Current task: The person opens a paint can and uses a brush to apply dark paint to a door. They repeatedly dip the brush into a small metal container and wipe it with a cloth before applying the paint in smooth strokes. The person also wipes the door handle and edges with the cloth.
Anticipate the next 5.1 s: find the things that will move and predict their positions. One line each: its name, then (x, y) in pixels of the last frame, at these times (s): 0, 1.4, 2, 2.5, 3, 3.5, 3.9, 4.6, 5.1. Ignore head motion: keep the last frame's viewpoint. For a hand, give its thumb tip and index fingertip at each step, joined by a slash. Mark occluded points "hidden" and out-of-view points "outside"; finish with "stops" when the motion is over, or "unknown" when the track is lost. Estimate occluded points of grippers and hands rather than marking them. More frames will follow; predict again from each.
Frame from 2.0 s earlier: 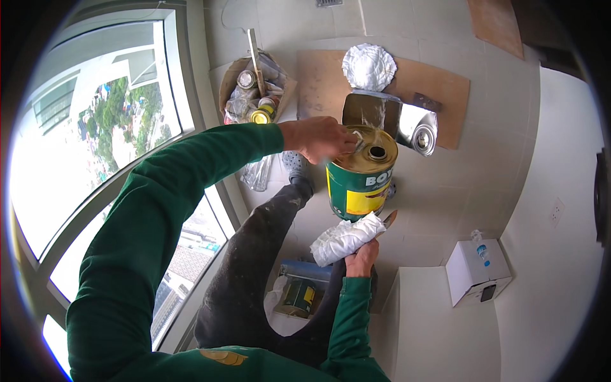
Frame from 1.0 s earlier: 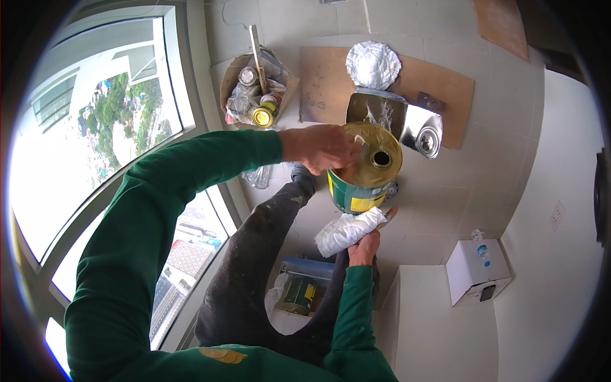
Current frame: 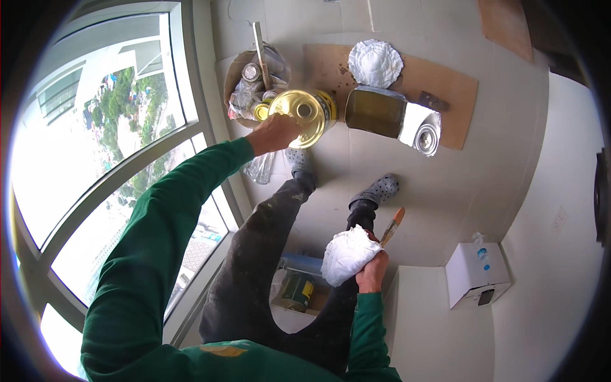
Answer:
green and yellow can with gold top: (304, 117) (320, 106) (320, 106) (320, 106) (320, 106) (317, 106) (318, 107) (275, 292) (299, 375)
white round cloth rag: (348, 255) (349, 249) (344, 250) (344, 249) (346, 246) (359, 240) (363, 244) (386, 277) (346, 319)
wooden-handled paintbrush: (390, 230) (387, 228) (382, 227) (382, 227) (386, 228) (408, 226) (413, 224) (407, 231) (315, 304)
left hand: (288, 135)/(290, 131) (327, 97)/(320, 95) (325, 89)/(323, 86) (327, 94)/(323, 87) (311, 98)/(299, 99) (318, 104)/(321, 107) (328, 99)/(322, 105) (295, 287)/(299, 287) (313, 374)/(316, 375)
right hand: (370, 243)/(365, 231) (372, 236)/(366, 229) (366, 240)/(360, 230) (366, 240)/(360, 230) (372, 235)/(365, 227) (390, 232)/(382, 219) (394, 232)/(385, 219) (398, 251)/(380, 236) (325, 313)/(323, 300)

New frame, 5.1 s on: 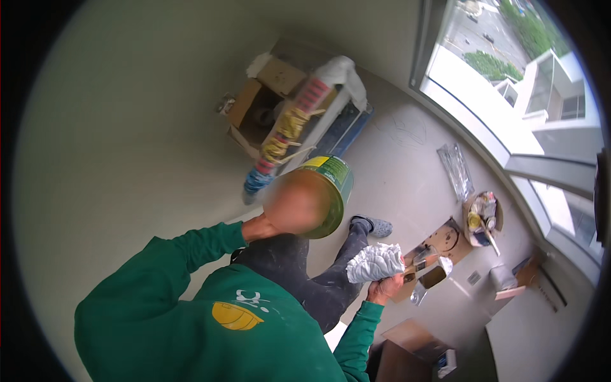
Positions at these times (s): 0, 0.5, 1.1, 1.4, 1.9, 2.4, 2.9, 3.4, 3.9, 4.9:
green and yellow can with gold top: (312, 197) (277, 229) (196, 202) (217, 140) (216, 114) (199, 102) (230, 119) (237, 110) (241, 111) (273, 128)
white round cloth rag: (376, 263) (379, 250) (381, 240) (362, 257) (309, 261) (315, 252) (309, 254) (307, 262) stops
wooden-handled paintbrush: (412, 269) (413, 262) (414, 252) (414, 245) (366, 261) (372, 247) (363, 249) (366, 258) (365, 255) (355, 277)
left hand: (316, 220)/(301, 213) (279, 254)/(263, 251) (201, 209)/(189, 216) (222, 140)/(223, 133) (226, 117)/(216, 121) (202, 111)/(190, 113) (233, 124)/(224, 128) (240, 114)/(234, 114) (239, 127)/(236, 123) (272, 133)/(276, 131)
right hand: (397, 263)/(399, 253) (401, 240)/(398, 231) (402, 225)/(402, 217) (392, 246)/(389, 239) (343, 261)/(341, 255) (352, 252)/(351, 244) (344, 252)/(344, 244) (338, 263)/(341, 257) (334, 261)/(339, 255) (338, 270)/(337, 267)

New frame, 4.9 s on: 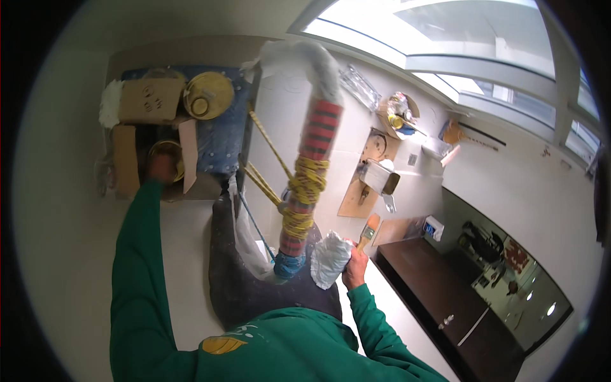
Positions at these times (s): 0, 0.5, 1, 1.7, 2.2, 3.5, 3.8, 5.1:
green and yellow can with gold top: (167, 160) (162, 157) (154, 159) (167, 160) (167, 160) (167, 160) hidden hidden
white round cloth rag: (329, 259) (330, 258) (331, 257) (351, 252) (279, 262) (146, 161) (146, 161) hidden
wooden-handled paintbrush: (366, 237) (367, 240) (367, 237) (371, 237) (380, 235) (384, 240) (386, 251) (359, 238)
left hand: (170, 166)/(172, 161) (166, 171)/(167, 165) (158, 165)/(159, 160) (258, 259)/(254, 229) (251, 247)/(285, 230) (119, 175)/(119, 165) (150, 223)/(142, 200) (379, 169)/(380, 163)
right hand: (350, 243)/(344, 241) (350, 245)/(343, 240) (349, 244)/(345, 239) (406, 243)/(393, 221) (324, 252)/(311, 222) (374, 240)/(365, 236) (381, 253)/(374, 252) (361, 229)/(358, 228)

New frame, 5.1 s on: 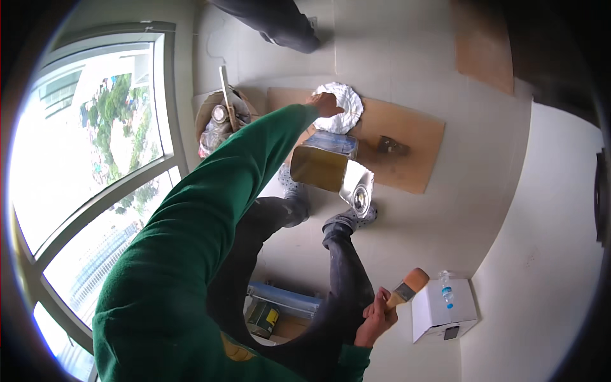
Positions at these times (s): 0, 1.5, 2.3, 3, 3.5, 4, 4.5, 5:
wooden-handled paintbrush: (401, 293) (379, 289) (369, 298) outside hidden hidden hidden hidden
white round cloth rag: (338, 107) (374, 159) (341, 150) (287, 271) hidden hidden hidden hidden
cut-open rectangular metal tin: (331, 170) (338, 182) (308, 159) (364, 240) hidden hidden hidden hidden
left hand: (337, 111)/(326, 106) (382, 209)/(391, 196) (336, 176)/(342, 175) (301, 336)/(312, 273) unknown
right hand: (379, 292)/(378, 290) (363, 291)/(358, 290) (355, 297)/(350, 295) outside unknown

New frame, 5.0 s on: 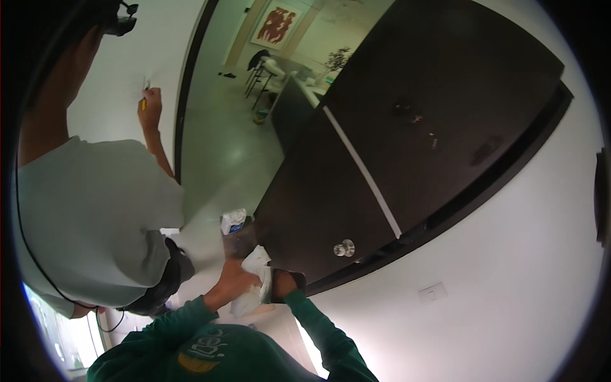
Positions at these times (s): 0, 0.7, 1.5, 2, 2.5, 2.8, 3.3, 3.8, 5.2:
white round cloth rag: (251, 279) (250, 271) (242, 257) (241, 244) (243, 245) (248, 256) (252, 268) (260, 236) (284, 141)
cut-open rectangular metal tin: (280, 286) (272, 275) (271, 265) (271, 261) (275, 263) (277, 268) (272, 272) (281, 243) (293, 154)
left hand: (260, 281)/(256, 274) (256, 272)/(252, 266) (249, 259)/(246, 254) (247, 249)/(246, 245) (251, 251)/(249, 246) (256, 258)/(254, 251) (255, 269)/(254, 262) (263, 237)/(263, 231) (286, 142)/(286, 143)
right hand: (270, 279)/(272, 275) (256, 280)/(257, 267) (262, 273)/(262, 269) (254, 278)/(257, 271) (256, 268)/(253, 266) (256, 274)/(255, 267) (258, 286)/(258, 274) (264, 264)/(265, 260) (302, 178)/(305, 181)

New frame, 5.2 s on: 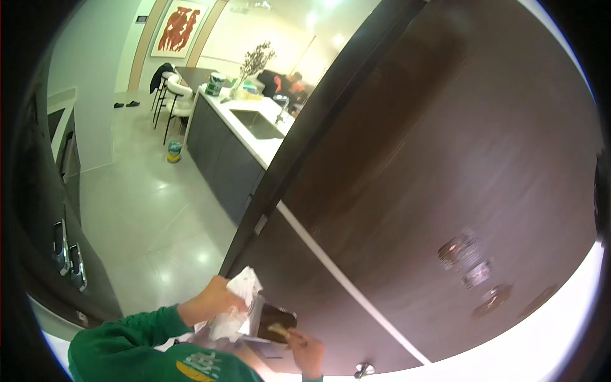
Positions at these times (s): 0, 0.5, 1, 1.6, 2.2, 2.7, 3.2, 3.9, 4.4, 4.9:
wooden-handled paintbrush: (284, 332) hidden hidden hidden hidden hidden hidden hidden hidden (270, 319)
cut-open rectangular metal tin: (268, 326) (269, 315) (265, 317) (262, 319) (265, 316) (270, 318) (264, 314) (263, 313) (265, 316) (262, 311)
right hand: (289, 334)/(292, 329) (255, 316)/(258, 315) (250, 315)/(247, 311) (253, 314)/(247, 310) (253, 311)/(251, 306) (257, 315)/(257, 311) (252, 312)/(251, 310) (254, 320)/(254, 319) (254, 316)/(252, 316) (275, 323)/(274, 319)

